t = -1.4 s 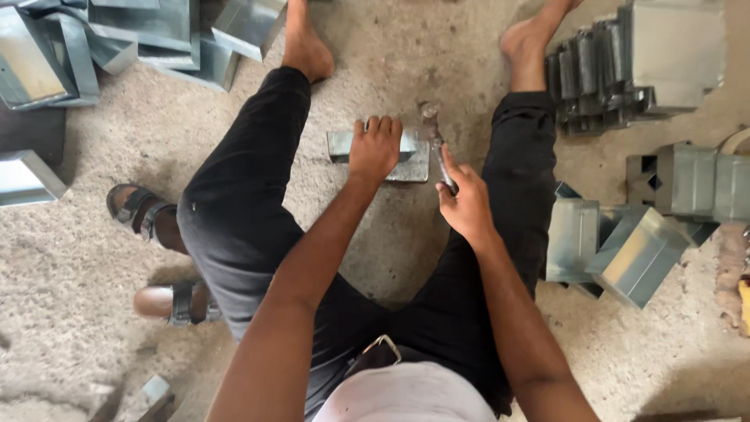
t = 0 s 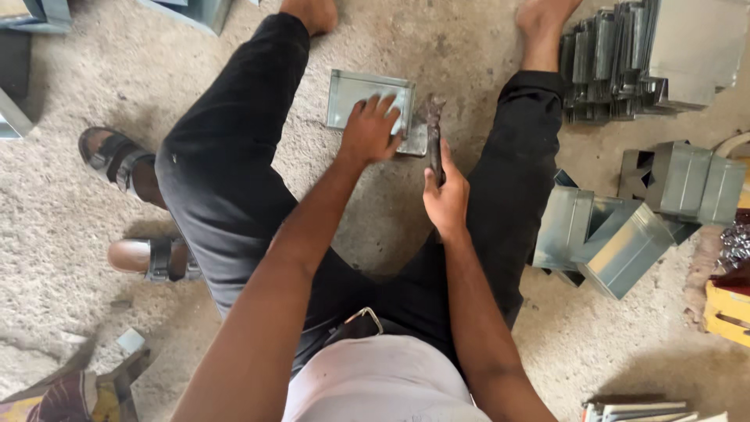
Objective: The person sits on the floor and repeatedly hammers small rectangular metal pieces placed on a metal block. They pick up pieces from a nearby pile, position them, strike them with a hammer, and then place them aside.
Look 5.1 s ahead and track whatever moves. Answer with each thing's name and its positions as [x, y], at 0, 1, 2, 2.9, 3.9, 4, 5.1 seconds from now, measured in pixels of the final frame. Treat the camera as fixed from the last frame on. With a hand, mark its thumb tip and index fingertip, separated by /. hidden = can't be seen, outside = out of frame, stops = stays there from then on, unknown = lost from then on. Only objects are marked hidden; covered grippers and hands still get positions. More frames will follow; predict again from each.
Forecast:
ball-peen hammer: [435, 150] [438, 190] [413, 157] [430, 172] [442, 170] [441, 168] [505, 137]
shallow sheet-metal box: [369, 103] [396, 105] [412, 100] [365, 126] [361, 115] [350, 122] [376, 120]
left hand: [400, 133]/[396, 110] [403, 75]/[395, 97] [383, 99]/[389, 105] [315, 110]/[293, 102] [379, 142]/[383, 135] [381, 133]/[384, 123] [391, 115]/[394, 102]
right hand: [430, 167]/[448, 138] [427, 203]/[445, 173] [427, 186]/[432, 156] [423, 181]/[437, 157] [434, 170]/[456, 149] [435, 167]/[458, 147] [471, 169]/[506, 139]

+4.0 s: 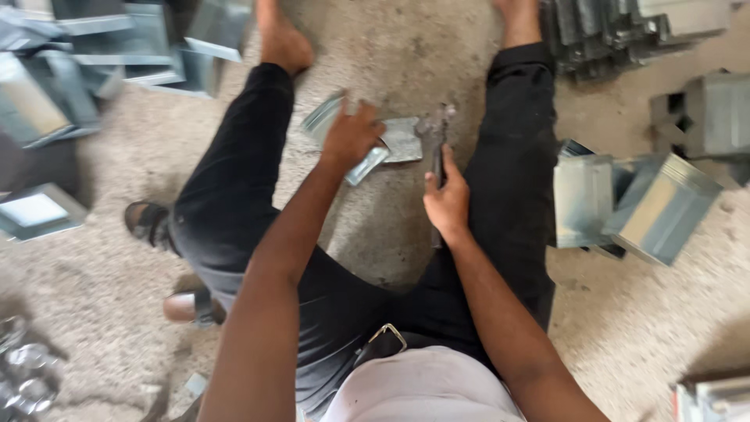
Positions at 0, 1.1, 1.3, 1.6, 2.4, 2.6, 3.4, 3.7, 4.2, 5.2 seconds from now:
ball-peen hammer: [436, 164] [479, 122] [423, 130] [438, 125] [440, 153] [446, 163] [430, 171] [424, 187] [466, 174] [430, 163]
shallow sheet-metal box: [346, 138] [368, 131] [365, 129] [366, 129] [367, 142] [373, 124] [361, 138] [380, 121] [416, 109] [392, 101]
left hand: [376, 142]/[378, 131] [382, 123]/[381, 110] [381, 119]/[380, 112] [381, 120]/[381, 112] [375, 121]/[376, 110] [398, 113]/[385, 87] [388, 108]/[376, 123] [378, 93]/[377, 108] [384, 109]/[394, 120] [377, 108]/[378, 109]
right hand: [431, 165]/[448, 140] [452, 161]/[480, 124] [431, 154]/[439, 117] [435, 157]/[441, 124] [435, 170]/[445, 141] [437, 175]/[450, 145] [417, 183]/[433, 147] [413, 197]/[429, 161] [435, 200]/[450, 178] [423, 182]/[435, 152]

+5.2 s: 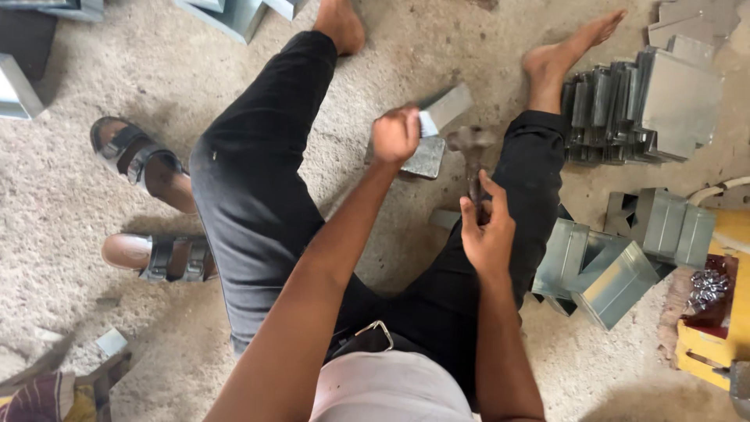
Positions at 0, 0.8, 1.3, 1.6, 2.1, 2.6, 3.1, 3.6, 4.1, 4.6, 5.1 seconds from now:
ball-peen hammer: [473, 185] [519, 150] [506, 142] [473, 156] [520, 149] [493, 167] [467, 191] [462, 202] [489, 206] [599, 157] [599, 157]
shallow sheet-metal box: [431, 117] [395, 144] [401, 138] [402, 142] [399, 140] [394, 137] [394, 145] [376, 105] hidden hidden hidden
shallow sheet-metal box: [613, 284] [613, 284] [613, 284] [613, 284] [613, 284] [613, 284] [613, 284] [613, 284] [613, 284] [621, 272] [592, 191]
left hand: [417, 118]/[413, 120] [375, 132]/[377, 107] [386, 126]/[394, 95] [387, 126]/[394, 100] [378, 125]/[382, 103] [373, 125]/[375, 106] [376, 100]/[371, 109] [348, 103]/[336, 86] [284, 40]/[289, 30] [319, 78]/[322, 72] [401, 103]/[411, 130]
right hand: [462, 200]/[480, 177] [467, 172]/[488, 155] [470, 168]/[489, 151] [441, 172]/[457, 158] [471, 174]/[490, 160] [456, 173]/[472, 160] [443, 184]/[458, 176] [439, 194]/[453, 189] [450, 207]/[455, 195] [611, 257]/[648, 260] [598, 234]/[605, 223]

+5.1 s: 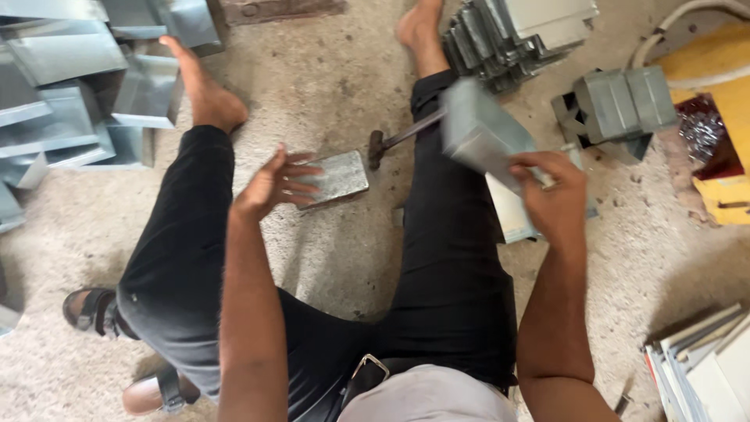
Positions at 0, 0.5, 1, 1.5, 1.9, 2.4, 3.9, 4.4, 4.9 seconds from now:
ball-peen hammer: [404, 135] [404, 135] [325, 84] [288, 167] [248, 195] [314, 161] [212, 224] [119, 287] [206, 247]
shallow sheet-metal box: [490, 135] [303, 191] [310, 190] [307, 189] [309, 180] [309, 151] [337, 138] [338, 140] [337, 147]
left hand: [278, 144]/[312, 157] [286, 182]/[288, 163] [303, 166]/[308, 146] [304, 162]/[316, 144] [307, 155]/[317, 140] [323, 147]/[327, 121] [329, 161]/[315, 145] [328, 161]/[314, 143] [334, 147]/[326, 134]
right hand: [516, 171]/[515, 159] [362, 143]/[359, 114] [371, 106]/[377, 100] [359, 168]/[368, 150] [347, 180]/[348, 158] [393, 159]/[408, 134] [349, 202]/[356, 165] [325, 194]/[318, 167] [352, 178]/[352, 148]

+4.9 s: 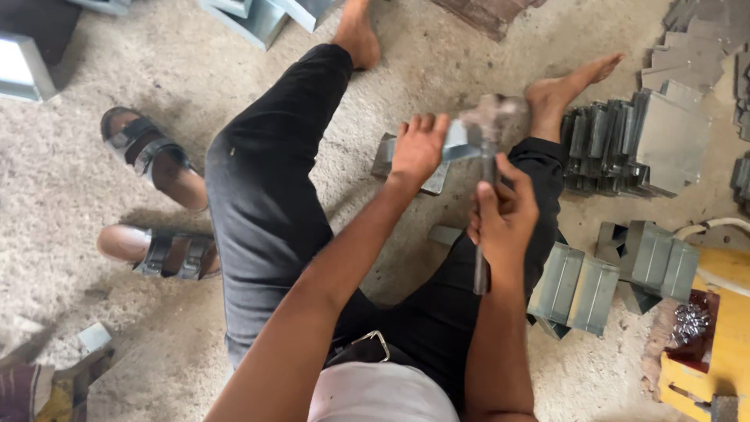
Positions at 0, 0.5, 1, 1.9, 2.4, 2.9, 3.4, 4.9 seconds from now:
ball-peen hammer: [487, 176] [486, 179] [485, 188] [459, 182] [490, 182] [469, 190] [510, 202] [494, 222]
shallow sheet-metal box: [439, 143] [414, 151] [411, 149] [452, 147] [417, 154] [402, 152] [413, 141] [423, 146]
left hand: [435, 141]/[437, 126] [436, 145]/[436, 139] [434, 140]/[435, 136] [429, 155]/[430, 132] [405, 141]/[397, 117] [399, 132]/[392, 108] [439, 137]/[428, 132] [439, 123]/[428, 138]
right hand: [484, 181]/[498, 157] [480, 183]/[489, 166] [480, 185]/[491, 168] [453, 192]/[467, 158] [483, 187]/[500, 163] [459, 190]/[478, 170] [499, 201]/[527, 179] [484, 229]/[509, 200]

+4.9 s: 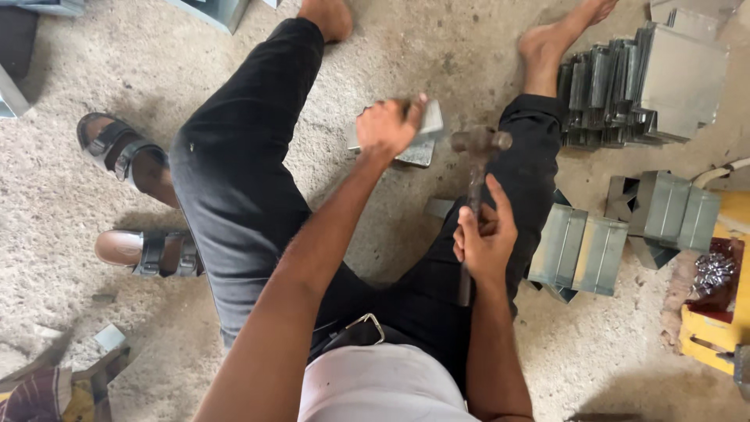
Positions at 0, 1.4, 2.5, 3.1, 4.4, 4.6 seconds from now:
ball-peen hammer: [473, 199] [485, 166] [445, 162] [592, 158] [484, 141] [519, 130]
shallow sheet-metal box: [401, 125] [401, 117] [371, 143] [394, 116] [402, 119] [404, 124]
left hand: [413, 99]/[406, 116] [412, 115]/[409, 112] [390, 114]/[406, 105] [406, 108]/[415, 88] [416, 114]/[418, 107] [415, 116]/[418, 110]
right hand: [463, 208]/[488, 175] [475, 175]/[494, 148] [439, 164]/[449, 148] [560, 187]/[610, 165] [480, 149]/[494, 123] [504, 155]/[523, 128]

